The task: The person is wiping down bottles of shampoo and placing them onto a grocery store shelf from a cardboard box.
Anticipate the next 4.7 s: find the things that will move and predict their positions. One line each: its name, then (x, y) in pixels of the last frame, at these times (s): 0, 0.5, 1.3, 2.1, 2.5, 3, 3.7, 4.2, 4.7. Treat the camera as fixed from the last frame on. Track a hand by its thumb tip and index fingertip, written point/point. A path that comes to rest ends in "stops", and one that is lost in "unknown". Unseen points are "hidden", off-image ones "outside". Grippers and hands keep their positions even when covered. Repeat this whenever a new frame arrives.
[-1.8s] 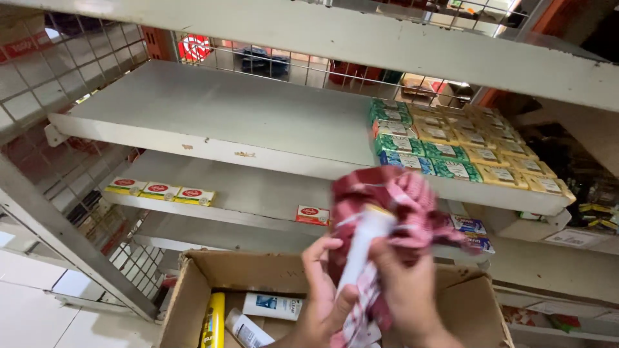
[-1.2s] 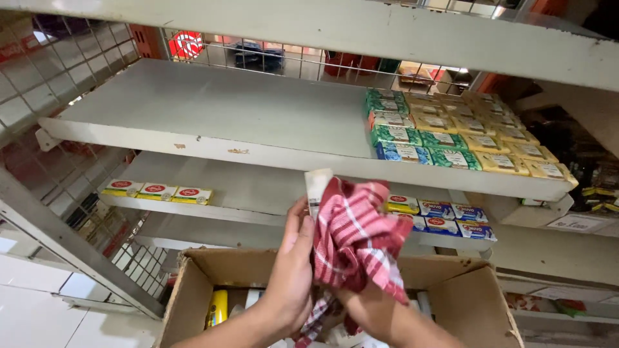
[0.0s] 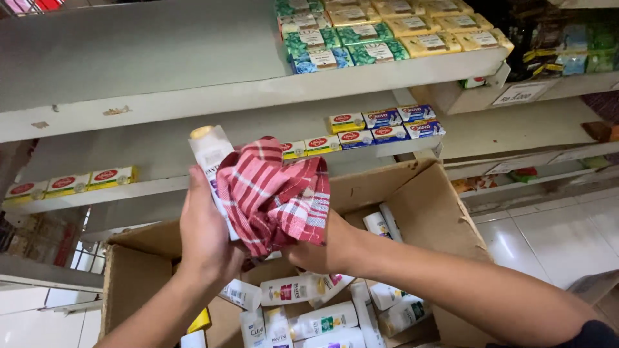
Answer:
red and white plaid cloth: (274, 198) (265, 208) (258, 215) (267, 192) (255, 191) (289, 162) (307, 147) (328, 149) (359, 37)
white Pantene bottle with purple label: (219, 179) (220, 179) (222, 183) (278, 167) (218, 164) (276, 175) (250, 179) (208, 160) (126, 113)
left hand: (190, 168)/(233, 151) (184, 173)/(189, 139) (190, 178)/(202, 149) (239, 183)/(262, 150) (196, 166)/(264, 159) (246, 182)/(262, 160) (263, 228)/(233, 141) (174, 154)/(227, 127) (116, 158)/(137, 109)
right hand: (283, 245)/(259, 228) (280, 252)/(249, 218) (267, 255)/(242, 229) (274, 169)/(271, 153) (261, 234)/(255, 207) (287, 190)/(287, 175) (305, 190)/(303, 178) (332, 120)/(323, 108) (395, 22)/(414, 26)

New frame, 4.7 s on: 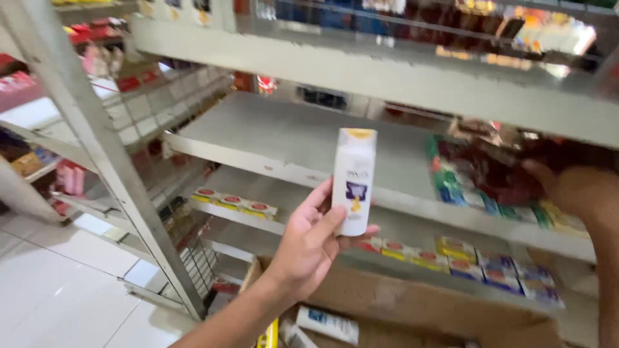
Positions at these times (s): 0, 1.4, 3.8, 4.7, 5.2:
red and white plaid cloth: (493, 174) (470, 159) hidden hidden hidden
white Pantene bottle with purple label: (354, 182) outside hidden hidden hidden
left hand: (342, 207)/(354, 180) (243, 66)/(239, 35) (348, 217)/(340, 217) outside outside
right hand: (530, 173)/(547, 181) (249, 28)/(260, 23) (382, 292)/(372, 276) outside outside

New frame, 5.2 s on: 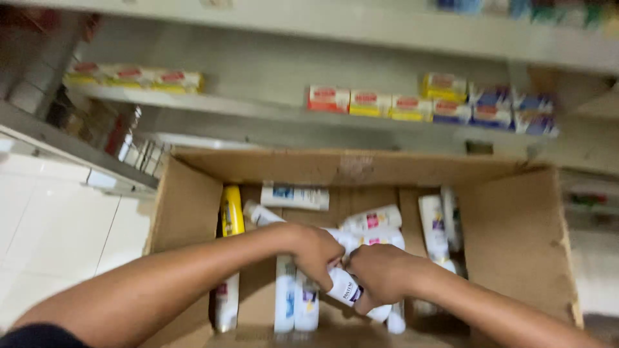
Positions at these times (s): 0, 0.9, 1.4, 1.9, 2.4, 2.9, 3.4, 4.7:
red and white plaid cloth: hidden outside (259, 225) (371, 67) (323, 100) (302, 167) (328, 196) (354, 184)
white Pantene bottle with purple label: (353, 293) (239, 133) (318, 111) (352, 180) (341, 169) (370, 88) (384, 72) (373, 92)
left hand: (318, 294)/(321, 282) (271, 101)/(333, 78) (331, 142)/(386, 147) (334, 138)/(386, 129) (290, 144)/(318, 150) (353, 156)/(377, 154) (352, 120)/(365, 75) (326, 120)/(380, 133)
right hand: (365, 312)/(362, 289) outside (290, 229)/(293, 193) (378, 103)/(397, 57) (353, 131)/(366, 86) (355, 168)/(353, 163) (351, 191)/(336, 186) (379, 184)/(389, 144)

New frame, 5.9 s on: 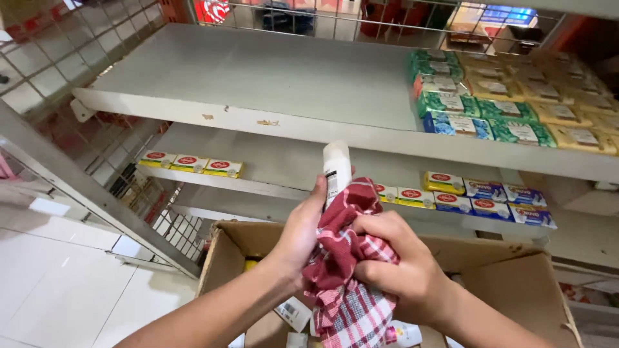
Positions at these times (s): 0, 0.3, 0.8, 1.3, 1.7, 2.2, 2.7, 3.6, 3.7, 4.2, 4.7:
red and white plaid cloth: (350, 266) (383, 221) (411, 206) (428, 225) (353, 218) (339, 252) (423, 209) (347, 247) (320, 248) (555, 97) (506, 85)
white Pantene bottle with purple label: (337, 184) (331, 203) (364, 268) (355, 263) (350, 219) (345, 167) (359, 204) (321, 171) (316, 170) (305, 184) (254, 119)
left hand: (314, 176)/(353, 177) (314, 186)/(342, 182) (375, 246)/(379, 243) (372, 220)/(387, 262) (332, 205)/(368, 217) (330, 208)/(371, 217) (331, 188)/(370, 192) (316, 185)/(366, 193) (324, 172)/(373, 221) (280, 160)/(311, 160) (265, 160)/(247, 111)
right hand: (352, 281)/(356, 264) (374, 220)/(391, 194) (409, 231)/(396, 223) (436, 249)/(428, 216) (360, 249)/(351, 197) (337, 272)/(330, 226) (396, 220)/(390, 192) (352, 254)/(355, 190) (354, 253)/(339, 196) (566, 100)/(574, 77) (499, 118)/(581, 59)

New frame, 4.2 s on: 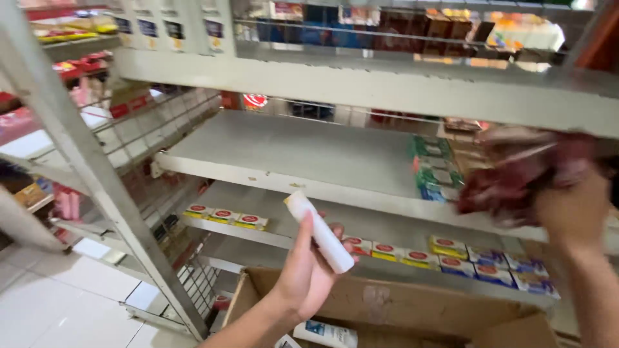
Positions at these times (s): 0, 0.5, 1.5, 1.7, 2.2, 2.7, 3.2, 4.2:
red and white plaid cloth: (517, 174) (485, 161) (437, 151) stops
white Pantene bottle with purple label: (319, 232) (285, 180) (195, 23) (196, 32) (197, 34) (192, 35) stops
left hand: (300, 212)/(325, 213) (292, 211)/(279, 173) (196, 48)/(178, 30) (198, 56)/(183, 45) (193, 57)/(179, 49) (199, 57)/(176, 45) (193, 57)/(173, 47) (192, 57)/(172, 50)
right hand: (528, 177)/(531, 160) (483, 187)/(541, 145) (204, 33)/(206, 16) (207, 49)/(214, 41) (219, 69)/(236, 50) (209, 67)/(219, 65) (211, 67)/(219, 67) (213, 68)/(221, 62)

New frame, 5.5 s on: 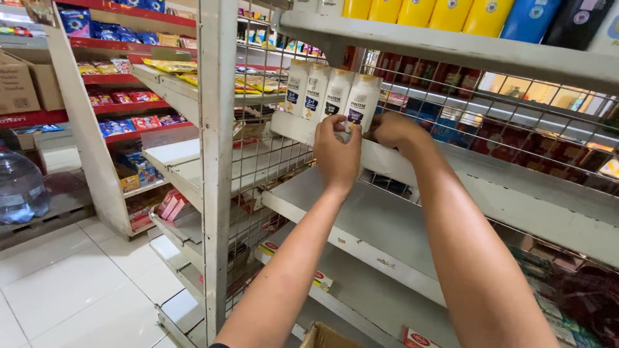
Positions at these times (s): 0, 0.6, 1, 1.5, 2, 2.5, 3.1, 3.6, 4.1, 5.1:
red and white plaid cloth: (585, 300) (585, 300) (585, 300) (585, 300) (585, 300) (585, 300) outside outside outside outside
left hand: (358, 127)/(343, 117) (394, 151)/(390, 148) outside/(453, 345) outside outside outside (532, 338)/(548, 301) outside/(544, 340) outside (512, 343)/outside

